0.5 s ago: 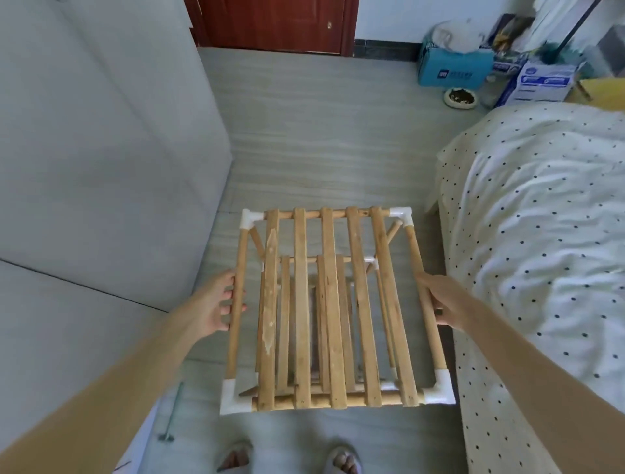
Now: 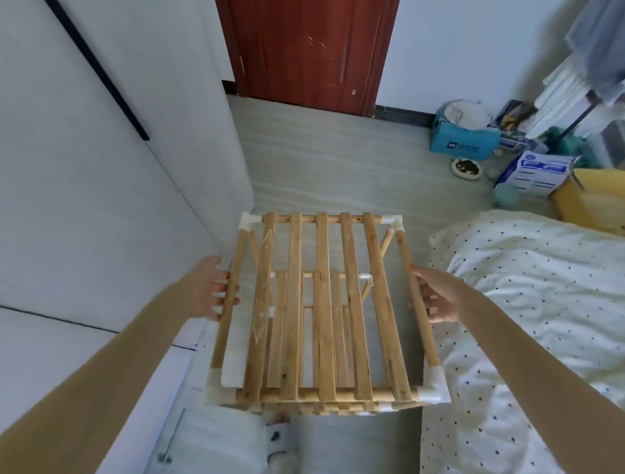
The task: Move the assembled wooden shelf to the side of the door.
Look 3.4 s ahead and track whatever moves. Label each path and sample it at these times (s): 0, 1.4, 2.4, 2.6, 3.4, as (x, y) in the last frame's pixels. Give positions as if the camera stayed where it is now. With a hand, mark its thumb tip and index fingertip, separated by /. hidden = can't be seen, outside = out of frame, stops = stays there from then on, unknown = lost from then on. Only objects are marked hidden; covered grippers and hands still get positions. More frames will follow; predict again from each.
wooden slatted shelf: (325, 305) outside outside (212, 14) (205, 19)
left hand: (222, 261)/(239, 281) outside (184, 6)/(189, 6) (189, 26)/(191, 23) (178, 22)/(182, 30)
right hand: (404, 272)/(408, 290) outside outside outside/(221, 8) outside/(207, 10)

